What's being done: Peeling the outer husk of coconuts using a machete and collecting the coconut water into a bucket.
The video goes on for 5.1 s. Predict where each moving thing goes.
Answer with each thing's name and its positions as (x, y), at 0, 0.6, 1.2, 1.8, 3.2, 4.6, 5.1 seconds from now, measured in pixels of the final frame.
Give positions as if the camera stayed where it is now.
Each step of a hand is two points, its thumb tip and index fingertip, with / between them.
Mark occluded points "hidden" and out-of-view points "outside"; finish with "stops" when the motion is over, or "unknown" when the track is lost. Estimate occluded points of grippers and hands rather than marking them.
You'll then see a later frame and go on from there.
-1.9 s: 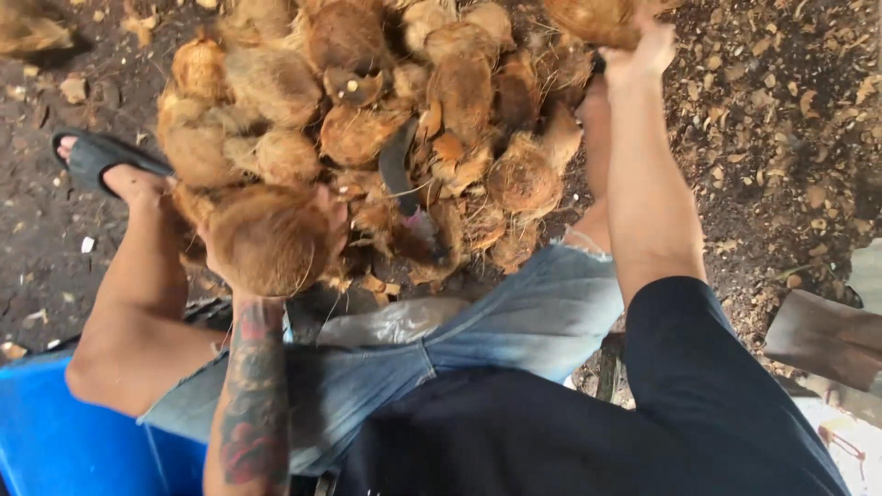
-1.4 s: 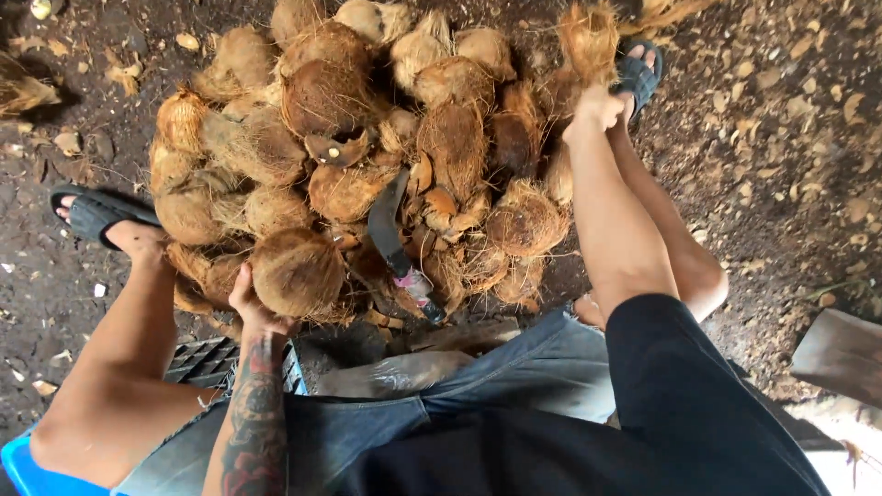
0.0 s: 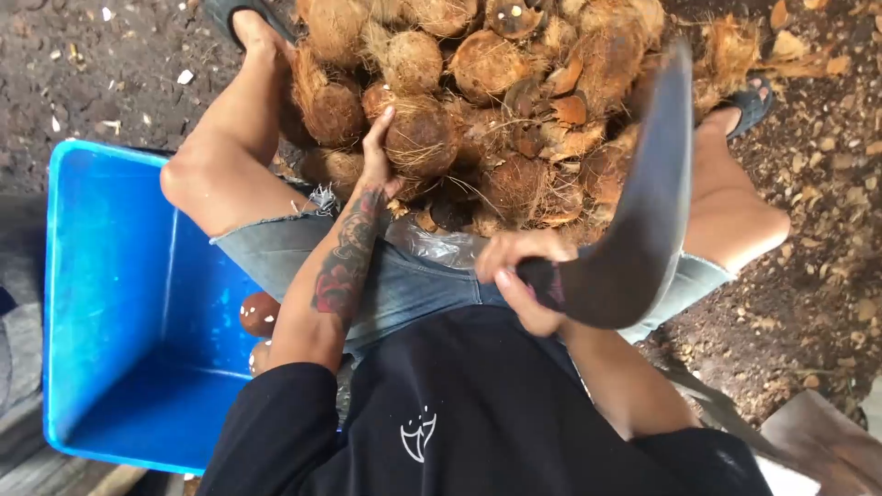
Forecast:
curved machete with dark handle: (637, 227) (514, 257) (477, 176) (548, 196) (463, 176) (490, 204) (482, 204)
left hand: (384, 105)/(409, 109) (384, 103)/(407, 105) (387, 101)/(408, 102) (394, 101)/(397, 89) (388, 102)/(422, 109) (363, 85)/(391, 88) (379, 102)/(397, 91)
right hand: (493, 273)/(502, 279) (469, 242)/(472, 241) (473, 235)/(476, 209) (476, 279)/(482, 284) (474, 238)/(483, 213) (487, 234)/(487, 236) (481, 236)/(480, 247)

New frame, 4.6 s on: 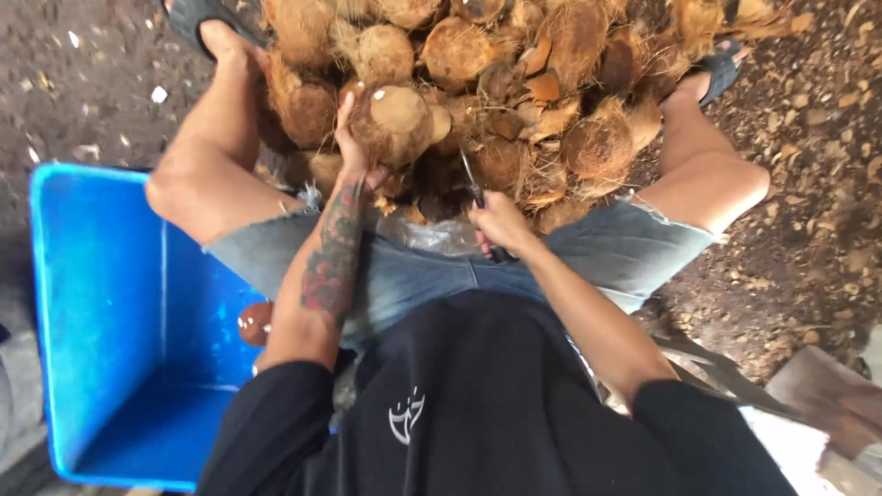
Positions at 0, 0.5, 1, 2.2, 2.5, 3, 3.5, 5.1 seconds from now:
round brown coconut: (390, 125) (395, 128) (393, 125) (397, 132) (395, 119) (399, 133) (408, 126) (397, 129)
curved machete with dark handle: (474, 189) (466, 189) (448, 162) (446, 174) (486, 149) (483, 172) (486, 179) (621, 195)
left hand: (337, 82)/(366, 84) (354, 96)/(371, 85) (352, 99)/(371, 92) (364, 104)/(385, 103) (359, 99)/(384, 93) (354, 98)/(386, 88) (369, 101)/(398, 95) (369, 101)/(393, 102)
right hand: (474, 219)/(474, 220) (468, 221)/(467, 232) (463, 213)/(466, 202) (465, 226)/(468, 230) (465, 226)/(471, 225) (482, 211)/(483, 213) (479, 220)/(476, 215) (500, 210)/(507, 218)

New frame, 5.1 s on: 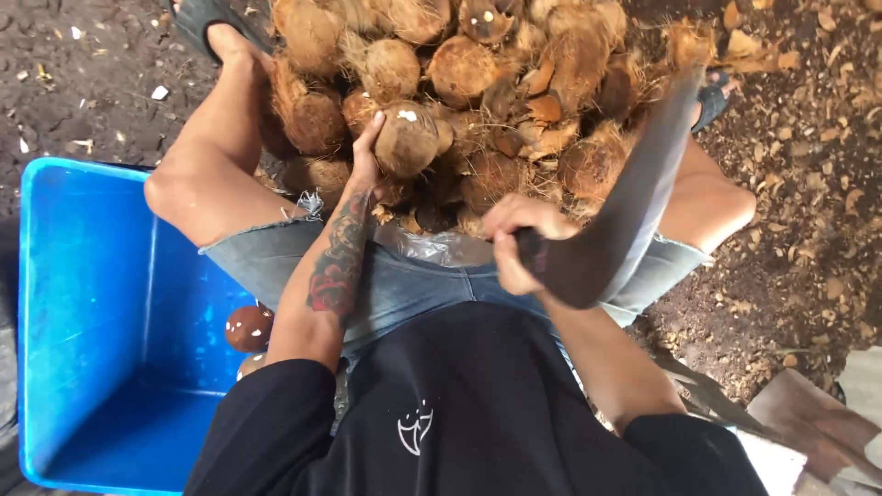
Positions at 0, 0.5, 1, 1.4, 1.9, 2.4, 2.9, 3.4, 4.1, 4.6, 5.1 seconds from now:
curved machete with dark handle: (627, 214) (563, 154) (449, 183) (481, 143) (456, 184) (477, 182) (564, 193) (495, 180) (615, 194) (448, 180) (485, 175)
left hand: (380, 111)/(402, 113) (360, 105)/(387, 101) (366, 98)/(398, 92) (348, 109)/(382, 99) (368, 109)/(400, 114) (368, 112)/(398, 111) (372, 116)/(409, 118) (357, 105)/(394, 96) (379, 112)/(406, 115) (364, 104)/(392, 91) (370, 105)/(395, 96)
right hand: (509, 223)/(515, 231) (498, 220)/(501, 227) (471, 235)/(475, 228) (451, 194)/(456, 195) (474, 235)/(475, 237) (468, 236)/(471, 242) (482, 250)/(491, 246) (472, 269)/(459, 261) (485, 245)/(491, 248) (450, 240)/(451, 240) (456, 255)/(465, 276)

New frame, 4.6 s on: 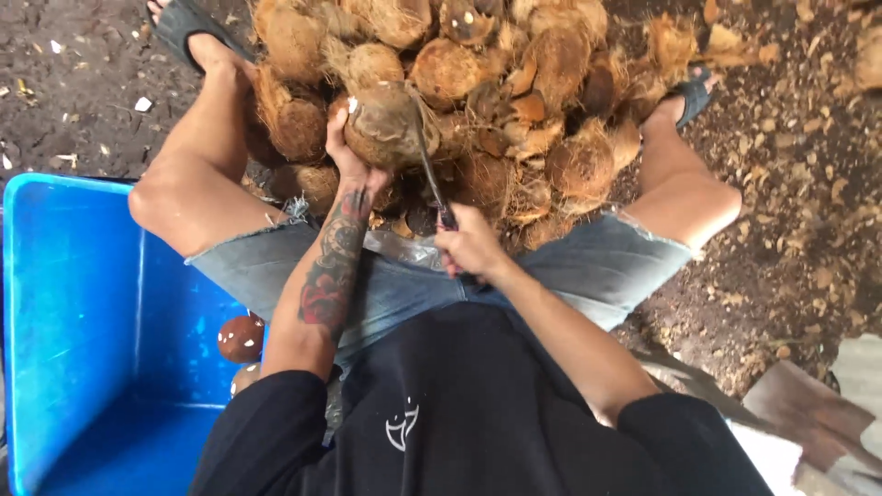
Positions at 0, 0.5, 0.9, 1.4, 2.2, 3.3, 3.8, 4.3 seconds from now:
curved machete with dark handle: (433, 179) (465, 171) (478, 190) (448, 180) (499, 291) (557, 156) (489, 161) (436, 174)
left hand: (344, 105)/(373, 91) (352, 106)/(377, 97) (338, 102)/(377, 91) (354, 107)/(380, 101) (350, 104)/(384, 108) (353, 112)/(386, 110) (337, 98)/(370, 88) (347, 105)/(381, 96)
right hand: (437, 239)/(438, 238) (440, 253)/(450, 274) (467, 228)/(469, 227) (460, 231)/(463, 230) (455, 255)/(457, 250) (485, 223)/(486, 241) (477, 229)/(477, 229) (458, 240)/(461, 229)

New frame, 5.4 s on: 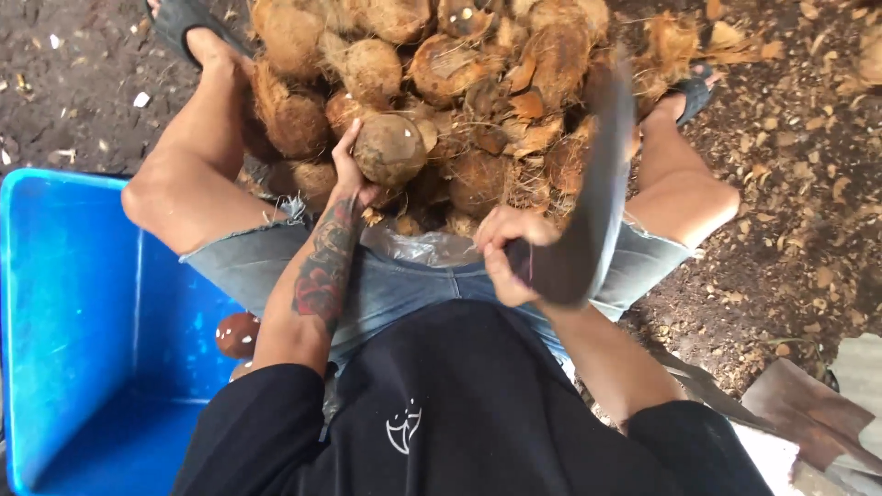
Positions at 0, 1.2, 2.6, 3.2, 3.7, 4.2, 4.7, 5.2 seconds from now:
round brown coconut: (389, 149) (386, 142) (393, 128) (395, 130) (396, 134) (394, 146) (376, 131) (387, 139)
curved machete with dark handle: (595, 214) (558, 199) (561, 123) (474, 149) (455, 160) (470, 180) (473, 195) (439, 181)
left hand: (359, 118)/(392, 119) (354, 114)/(382, 114) (358, 102)/(388, 100) (359, 97)/(390, 103) (368, 112)/(392, 109) (363, 114)/(387, 112) (334, 105)/(371, 101) (357, 110)/(384, 111)
right hand: (477, 235)/(486, 242) (471, 236)/(479, 240) (456, 204)/(460, 220) (467, 221)/(475, 237) (474, 223)/(481, 222) (477, 227)/(479, 232) (466, 226)/(467, 230) (461, 229)/(468, 228)

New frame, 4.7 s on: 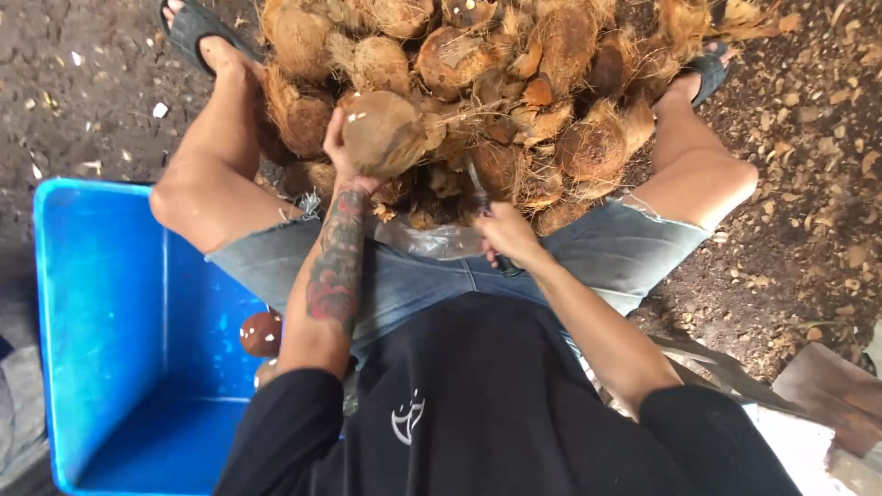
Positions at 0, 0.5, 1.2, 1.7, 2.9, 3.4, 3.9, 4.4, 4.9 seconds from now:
round brown coconut: (382, 134) (393, 141) (399, 147) (401, 147) (390, 144) (387, 137) (394, 135) stops
curved machete with dark handle: (480, 193) (446, 180) (458, 177) (607, 262) (557, 254) (517, 131) (446, 142) (444, 169) (452, 177)
left hand: (340, 110)/(376, 104) (363, 113)/(390, 114) (371, 117)/(397, 120) (371, 115)/(396, 116) (362, 114)/(392, 116) (352, 101)/(383, 101) (362, 105)/(394, 102) (357, 108)/(389, 109) (358, 107)/(390, 102)
right hand: (474, 223)/(475, 228) (468, 227)/(475, 226) (470, 229)/(476, 231) (472, 231)/(478, 227) (459, 235)/(470, 247) (469, 211)/(477, 218) (467, 205)/(468, 204) (460, 226)/(465, 230) (459, 226)/(459, 222)

